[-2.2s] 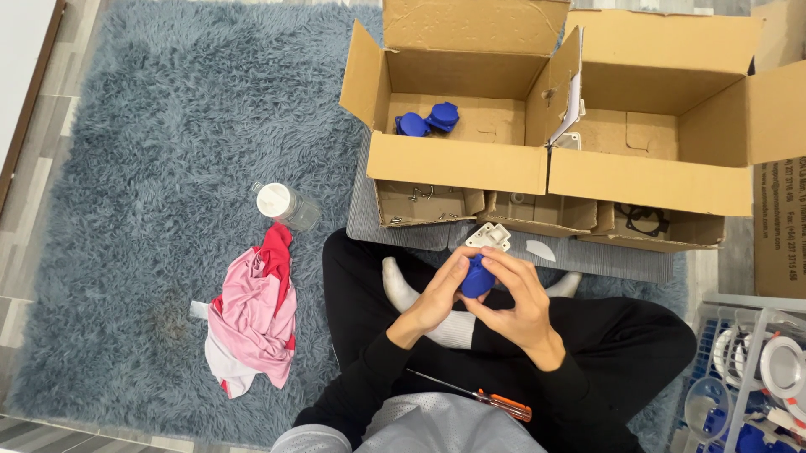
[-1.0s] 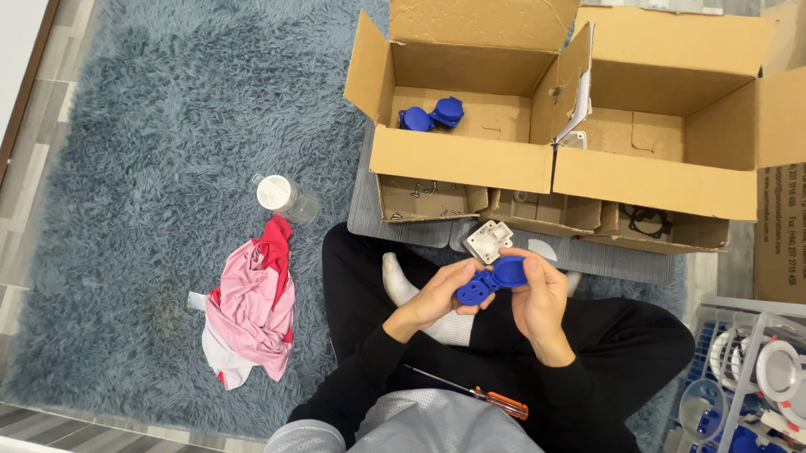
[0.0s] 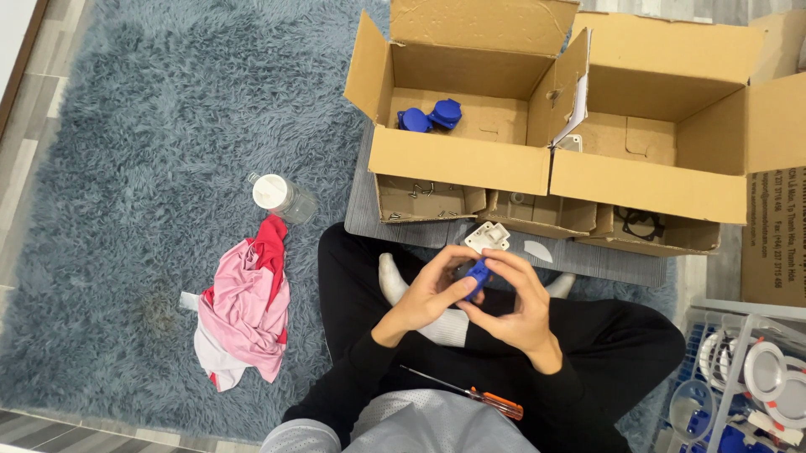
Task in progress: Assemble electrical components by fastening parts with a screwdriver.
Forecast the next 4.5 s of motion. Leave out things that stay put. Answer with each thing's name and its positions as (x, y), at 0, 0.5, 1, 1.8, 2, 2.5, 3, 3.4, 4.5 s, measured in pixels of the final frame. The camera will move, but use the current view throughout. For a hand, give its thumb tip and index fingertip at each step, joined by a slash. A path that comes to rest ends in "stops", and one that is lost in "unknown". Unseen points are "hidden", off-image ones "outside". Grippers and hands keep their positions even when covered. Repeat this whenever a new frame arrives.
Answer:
blue socket insert with hinged lid: (475, 279) (471, 277) (476, 270) (476, 268) (477, 266) (477, 272) (476, 273) (487, 271) (501, 136)
left hand: (476, 286)/(483, 259) (485, 299)/(480, 251) (480, 290)/(481, 253) (479, 295)/(472, 245) (471, 281)/(469, 242) (478, 294)/(477, 260) (470, 286)/(467, 243) (479, 292)/(481, 261) (462, 155)/(456, 122)
right hand: (459, 297)/(486, 259) (496, 276)/(493, 257) (501, 271)/(496, 252) (501, 277)/(501, 259) (494, 280)/(498, 266) (500, 276)/(498, 251) (495, 283)/(501, 266) (503, 281)/(499, 258) (483, 262)/(487, 259)

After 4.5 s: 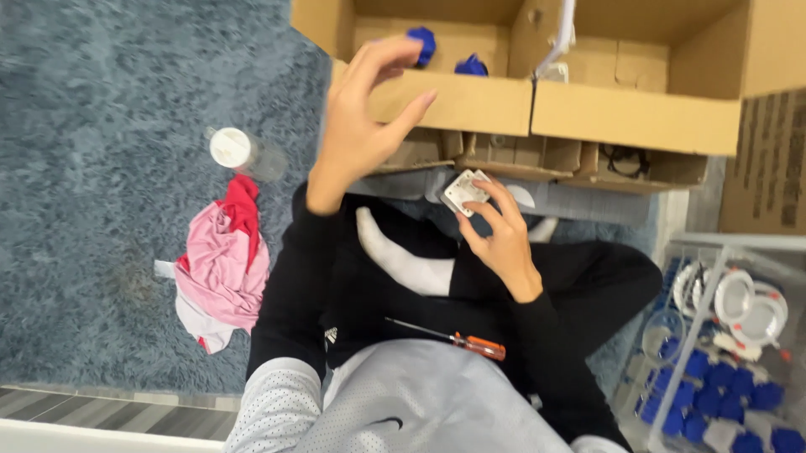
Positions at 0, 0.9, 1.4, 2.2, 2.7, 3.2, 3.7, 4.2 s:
empty white socket housing: (466, 193) (461, 222) (460, 229) (464, 229) (458, 216) (451, 228) (441, 237) (437, 237)
left hand: (430, 93)/(420, 51) (464, 248)/(447, 183) (467, 255)/(442, 198) (464, 248)/(447, 199) (469, 245)/(438, 179) (445, 265)/(444, 193) (405, 254)/(461, 203) (397, 250)/(462, 203)
right hand: (462, 212)/(467, 209) (475, 261)/(502, 199) (474, 255)/(480, 212) (464, 252)/(487, 210) (468, 245)/(494, 213) (455, 255)/(456, 257) (459, 276)/(465, 283) (455, 263)/(479, 259)

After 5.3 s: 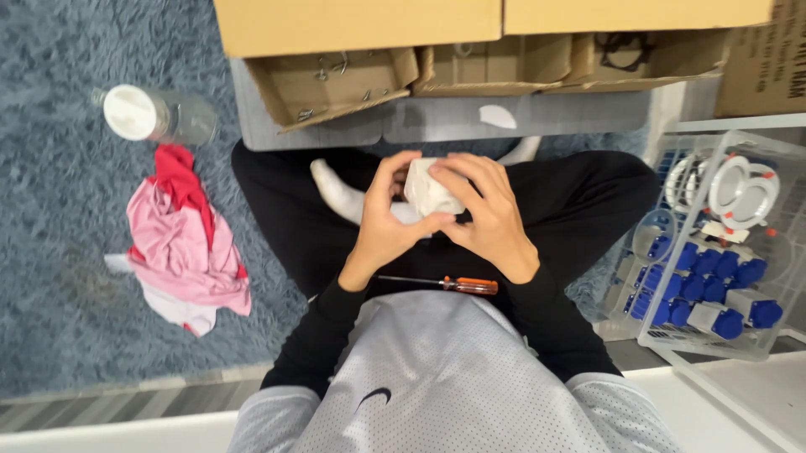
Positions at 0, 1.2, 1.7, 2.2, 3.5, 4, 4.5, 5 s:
empty white socket housing: (432, 187) hidden hidden hidden hidden hidden outside outside
assembled white socket with blue lid: (754, 308) hidden hidden (742, 313) (594, 181) (446, 143) (443, 144) (440, 151)
left hand: (454, 218)/(418, 151) (418, 201)/(414, 184) (432, 208)/(431, 196) (437, 206)/(432, 195) (462, 203)/(463, 187) (437, 152)/(449, 129) (437, 151)/(440, 134) (449, 152)/(438, 122)

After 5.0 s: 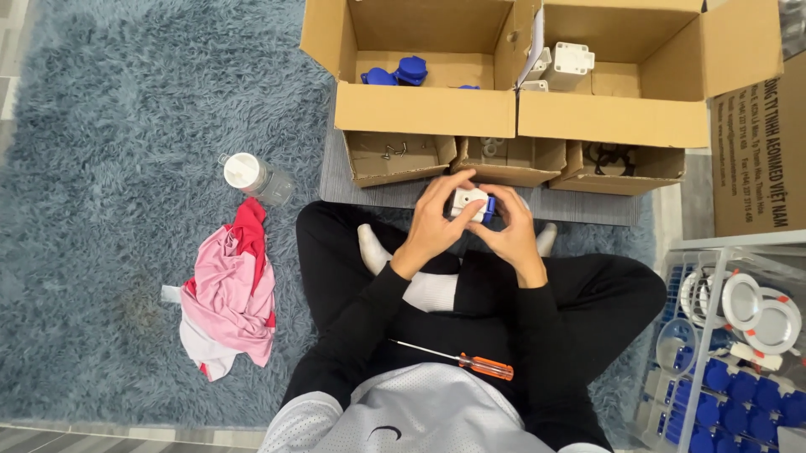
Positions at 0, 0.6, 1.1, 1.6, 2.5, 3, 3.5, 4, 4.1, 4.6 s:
orange-handled screwdriver: (465, 361) (465, 361) (465, 361) (465, 361) (465, 361) (465, 361) (465, 361) (465, 359) (465, 357) (575, 276)
small white threaded cable nut: (466, 199) (466, 201) (464, 199) (462, 197) (501, 168) (523, 151) hidden hidden hidden hidden
left hand: (479, 202)/(473, 178) (482, 202)/(461, 196) (466, 205)/(477, 196) (482, 195)/(478, 186) (494, 158)/(492, 162) (494, 448)/(500, 445) outside (475, 228)/(466, 203) (483, 226)/(473, 191) (484, 216)/(477, 195)
right hand: (464, 224)/(483, 188) (461, 225)/(482, 189) (460, 226)/(481, 189) (462, 224)/(483, 189) (460, 224)/(480, 188) (459, 224)/(478, 189) (490, 281)/(504, 259) (482, 373)/(483, 357) (482, 366)/(480, 349) (613, 274)/(609, 270)

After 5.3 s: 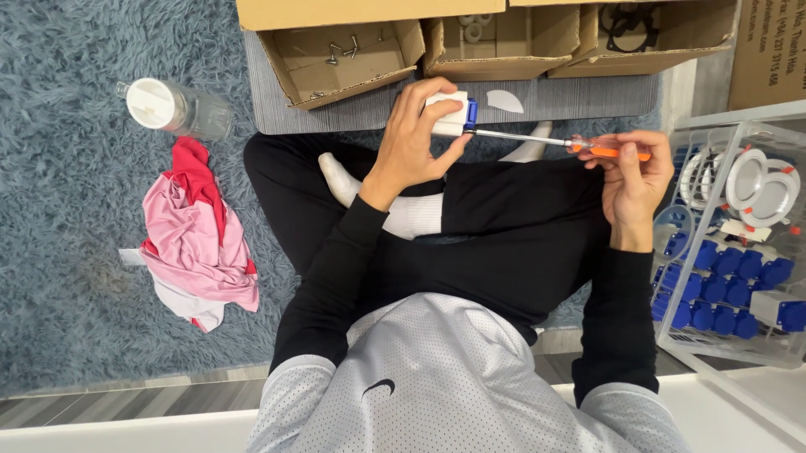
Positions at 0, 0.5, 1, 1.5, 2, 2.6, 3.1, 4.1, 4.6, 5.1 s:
right hand: (629, 141)/(624, 141) (603, 155)/(613, 146) (601, 139)/(596, 139) (611, 137)/(592, 135) (594, 147)/(595, 128) (590, 155)/(597, 136) (594, 154)/(599, 144) (608, 138)/(603, 143) (605, 145)/(597, 143) (601, 166)/(607, 157)

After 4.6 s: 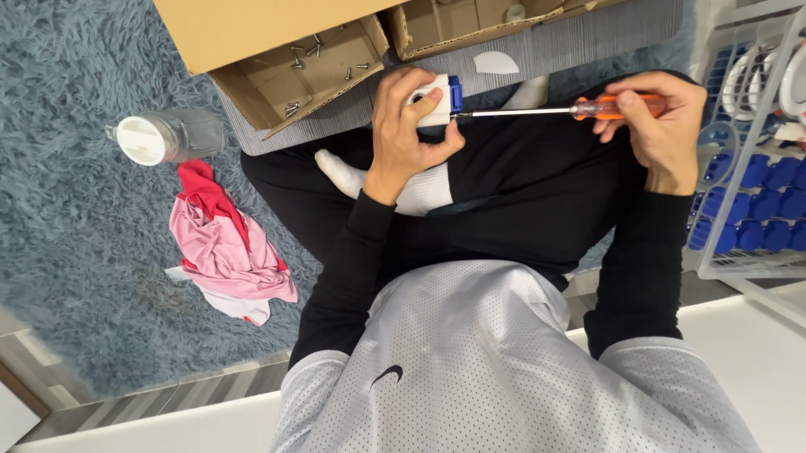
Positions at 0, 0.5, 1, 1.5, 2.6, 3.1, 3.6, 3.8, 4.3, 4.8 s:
orange-handled screwdriver: (581, 109) (585, 112) (598, 113) (625, 99) (583, 111) (576, 108) (572, 110) stops
left hand: (453, 115)/(435, 95) (460, 113)/(437, 91) (452, 127)/(450, 119) (364, 89)/(352, 94) (430, 106)/(433, 98) (426, 103)/(434, 92) (432, 103)/(435, 91) stops
right hand: (617, 94)/(608, 89) (615, 116)/(621, 103) (638, 119)/(641, 103) (670, 118)/(667, 91) (646, 92)/(632, 94) (638, 90)/(625, 91) (623, 89)/(608, 99) (615, 99)/(608, 98) (604, 115)/(613, 99) (605, 107)/(610, 93)

